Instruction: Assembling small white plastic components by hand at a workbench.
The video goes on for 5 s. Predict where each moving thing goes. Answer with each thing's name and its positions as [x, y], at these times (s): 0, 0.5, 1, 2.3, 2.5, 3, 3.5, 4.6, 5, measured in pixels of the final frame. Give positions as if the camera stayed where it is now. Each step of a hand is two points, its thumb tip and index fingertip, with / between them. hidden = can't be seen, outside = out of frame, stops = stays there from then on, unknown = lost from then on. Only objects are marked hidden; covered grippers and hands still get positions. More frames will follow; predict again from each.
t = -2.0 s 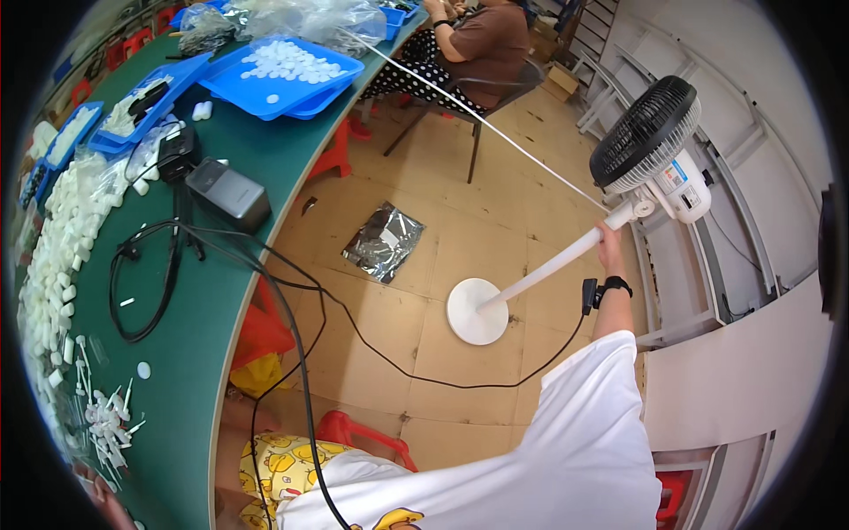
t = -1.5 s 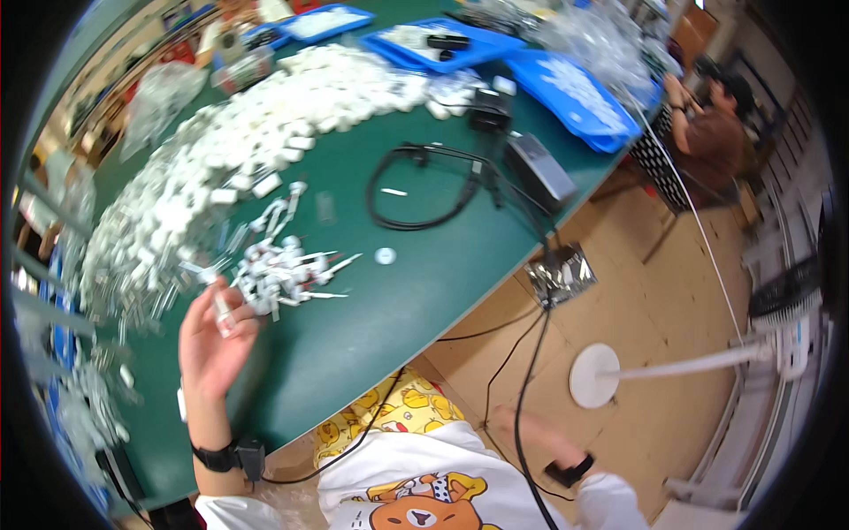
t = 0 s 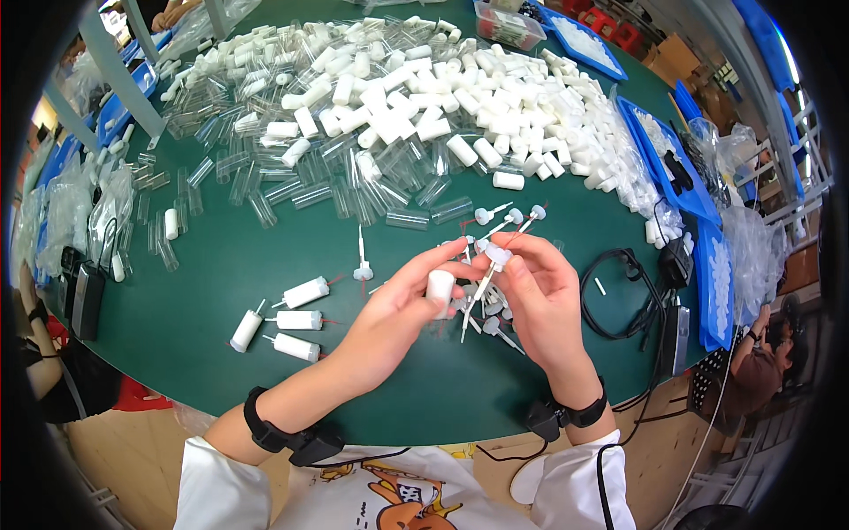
white foam cylinder: [439, 290] [460, 293] [451, 296] [451, 302] [450, 299] [454, 308] [461, 317] [451, 309] [451, 309]
plastic cap with stem and red wires: [494, 265] [507, 269] [475, 293] [468, 282] [469, 279] [465, 280] [456, 287] stops
left hand: [448, 304]/[466, 251] [463, 307]/[466, 272] [454, 308]/[452, 269] [435, 282]/[456, 269] [437, 277]/[452, 264] [443, 284]/[454, 271] [449, 290]/[465, 278] [447, 305]/[444, 261] [449, 314]/[443, 264]
right hand: [506, 266]/[495, 239] [510, 274]/[505, 247] [481, 302]/[479, 272] [478, 289]/[469, 264] [476, 288]/[467, 260] [472, 289]/[466, 262] [464, 295]/[458, 273] [466, 290]/[456, 274] [471, 289]/[461, 275]

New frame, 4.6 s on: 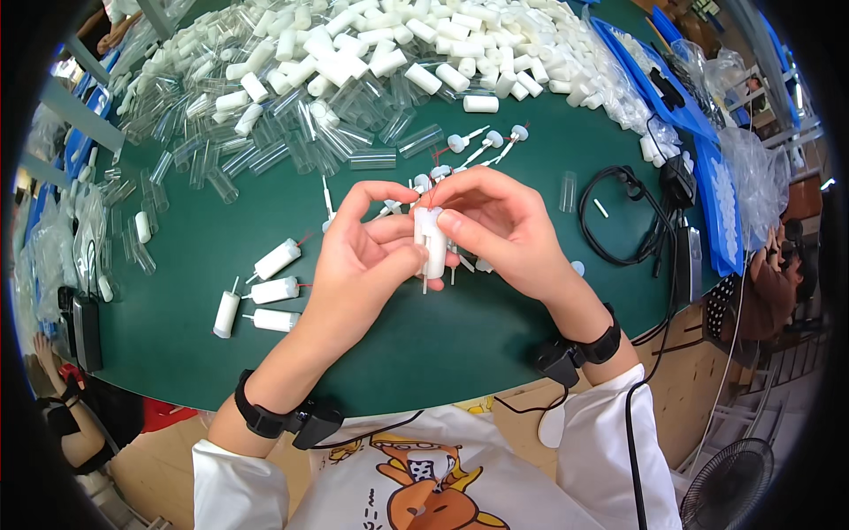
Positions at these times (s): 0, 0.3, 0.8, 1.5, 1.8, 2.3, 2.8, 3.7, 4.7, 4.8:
white foam cylinder: [431, 248] [431, 248] [434, 227] [508, 155] [509, 159] [494, 183] [468, 217] [475, 213] [457, 238] [454, 236]
plastic cap with stem and red wires: [427, 217] [431, 220] [439, 205] [513, 137] [512, 145] [502, 149] [478, 184] [511, 204] [470, 207] [464, 207]
clear plastic tube: [568, 191] [568, 191] [568, 191] [517, 177] [494, 171] [455, 163] [407, 225] [412, 232] [436, 290] [436, 286]
left hand: [425, 244]/[416, 195] [430, 254]/[414, 199] [435, 244]/[416, 216] [415, 230]/[417, 213] [416, 230]/[417, 226] [400, 207]/[422, 185] [387, 191]/[411, 174] [435, 237]/[448, 205] [438, 241]/[479, 255] [432, 238]/[475, 255]
right hand: [444, 222]/[430, 206] [449, 220]/[435, 206] [453, 213]/[448, 192] [497, 154]/[503, 160] [498, 169]/[515, 172] [485, 176]/[477, 171] [461, 213]/[440, 200] [464, 235]/[464, 203] [447, 254]/[432, 224] [448, 255]/[427, 225]

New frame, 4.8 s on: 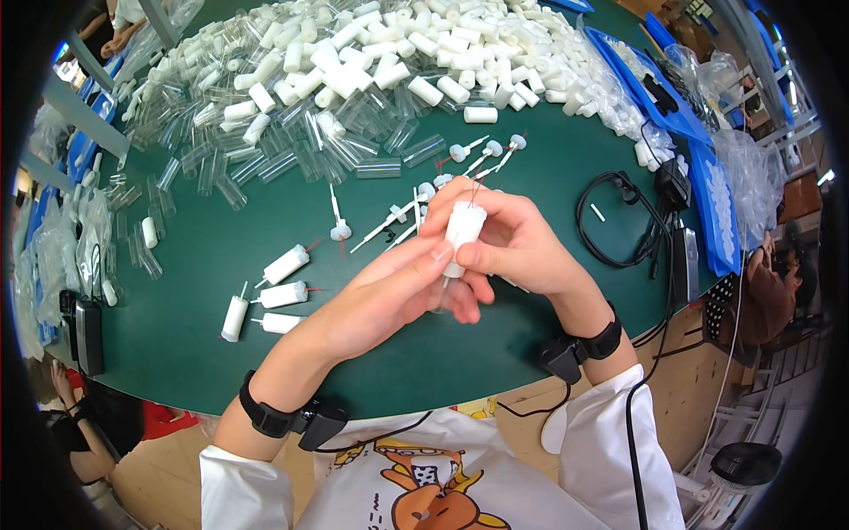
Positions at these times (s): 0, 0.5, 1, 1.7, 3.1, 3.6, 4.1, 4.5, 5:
white foam cylinder: [460, 240] [441, 242] [435, 239] [427, 249] [408, 270] [409, 268] [400, 265] [423, 258] [432, 266]
plastic cap with stem and red wires: [470, 212] [447, 213] [438, 211] [431, 220] [409, 253] [410, 253] [399, 255] [427, 225] [432, 257]
clear plastic tube: [444, 286] [437, 260] [436, 254] [426, 259] [410, 274] [410, 272] [400, 268] [424, 261] [432, 270]
left hand: [440, 241]/[480, 258] [415, 213]/[459, 247] [421, 216]/[460, 230] [423, 223]/[458, 216] [413, 228]/[426, 258] [418, 231]/[431, 251] [406, 230]/[417, 251] [414, 202]/[450, 216] [432, 285]/[470, 262]
right hand: [455, 257]/[434, 229] [470, 221]/[456, 194] [458, 224]/[446, 197] [446, 231]/[442, 206] [460, 208]/[450, 183] [463, 200]/[449, 184] [459, 206]/[448, 195] [466, 201]/[452, 188] [445, 240]/[397, 237]

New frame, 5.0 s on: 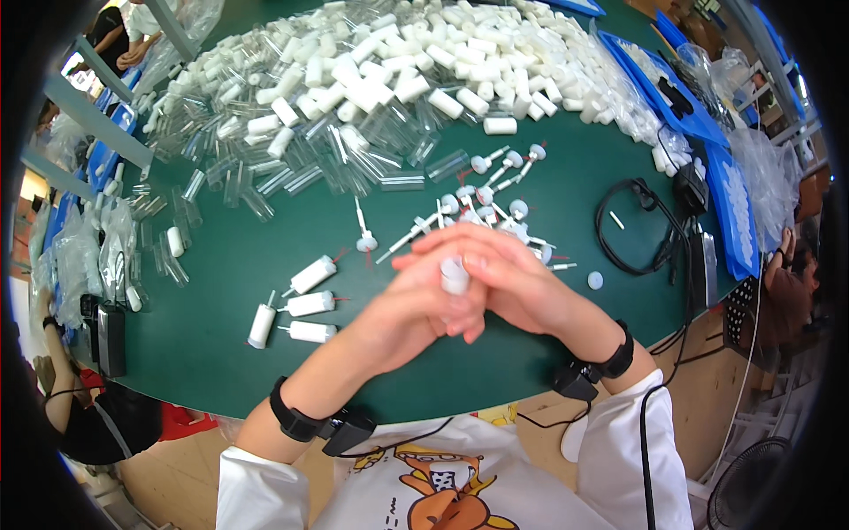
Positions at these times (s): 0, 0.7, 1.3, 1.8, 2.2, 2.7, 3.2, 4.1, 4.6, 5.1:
white foam cylinder: [454, 278] [469, 305] [469, 292] [469, 293] [469, 295] [464, 321] [458, 353] [405, 422] hidden hidden
plastic cap with stem and red wires: [454, 269] [468, 300] [467, 288] hidden hidden hidden hidden [402, 418] hidden hidden
clear plastic tube: [454, 282] [469, 307] [469, 293] [469, 294] [469, 295] [464, 321] [458, 353] [405, 422] hidden hidden
left hand: [454, 297]/[490, 273] [516, 315]/[535, 306] [497, 312]/[524, 290] [503, 297]/[517, 283] [486, 255]/[509, 255] [493, 263]/[519, 270] [457, 301]/[497, 324] [416, 418]/[413, 443] [425, 412]/[415, 433] [439, 436]/[435, 446]
right hand: [466, 253]/[420, 250] [465, 315]/[420, 303] [454, 290]/[422, 287] [451, 292]/[421, 298] [483, 239]/[434, 258] [486, 250]/[443, 263] [522, 192]/[473, 216] [503, 211]/[465, 223] [499, 219]/[462, 229] [484, 427]/[462, 403]

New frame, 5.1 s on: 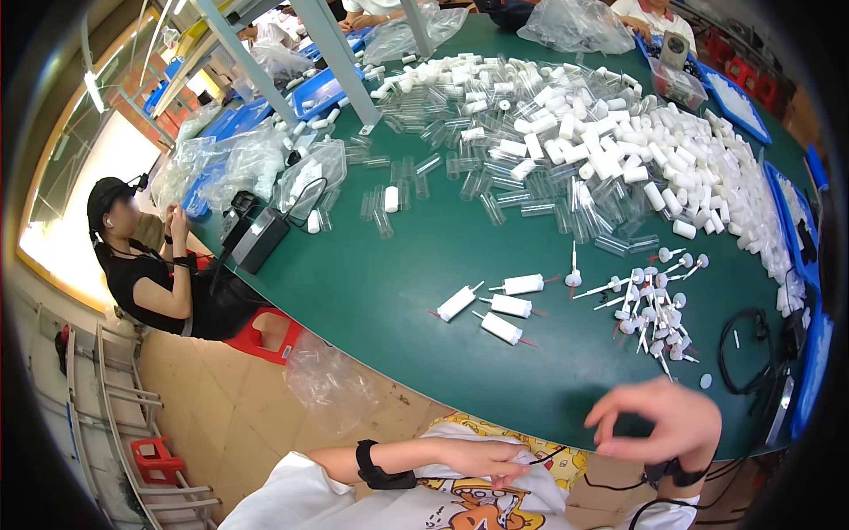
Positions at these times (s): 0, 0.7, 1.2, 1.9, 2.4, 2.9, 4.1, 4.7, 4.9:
white foam cylinder: hidden [514, 462] [514, 447] [516, 448] [510, 451] [508, 452] [499, 447] [464, 327] [464, 327]
plastic cap with stem and red wires: hidden [517, 456] [516, 439] [517, 443] [513, 446] [513, 440] [499, 447] [482, 332] [482, 332]
clear plastic tube: hidden [514, 463] [513, 448] [516, 449] [510, 451] [508, 453] [499, 447] [464, 327] [464, 327]
left hand: [524, 465]/[513, 474] [510, 467]/[519, 478] [523, 456]/[516, 466] [531, 451]/[522, 463] [524, 459]/[520, 467] [527, 457]/[513, 465] [511, 466]/[518, 444] [498, 400]/[517, 385] [517, 399]/[533, 391]
right hand: [606, 448]/[596, 425] [505, 493]/[516, 458] [485, 481]/[511, 430] [497, 458]/[507, 441] [492, 448]/[488, 446] [494, 473]/[511, 449] [491, 501]/[492, 478] [653, 376]/[671, 356] [652, 364]/[668, 349]

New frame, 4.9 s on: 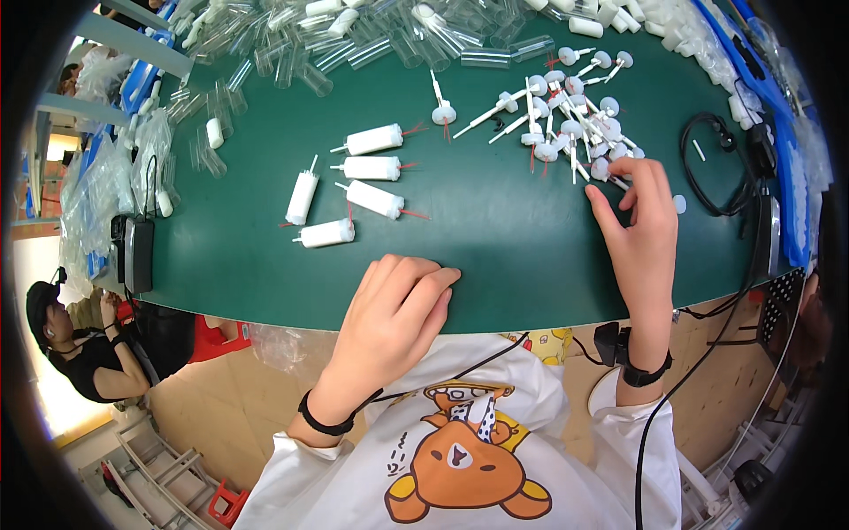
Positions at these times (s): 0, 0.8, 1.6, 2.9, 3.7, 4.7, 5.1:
plastic cap with stem and red wires: [605, 172] [581, 1] hidden [436, 4] [469, 49] [480, 244] [475, 287]
heap of white foam cylinders: hidden outside outside [447, 59] [422, 86] stops
small bunch of white foam cylinders: hidden hidden hidden hidden hidden [409, 184] [422, 255]
left hand: [436, 294]/[448, 279] [446, 291]/[456, 280] [468, 309]/[457, 288] [467, 308]/[457, 289] [467, 307]/[460, 289] [430, 298]/[437, 259] [407, 272]/[419, 239]
right hand: [601, 195]/[616, 171] [575, 5]/[576, 7] outside [427, 10]/[445, 16] [463, 55]/[479, 48] [490, 250]/[470, 206] [487, 281]/[442, 265]

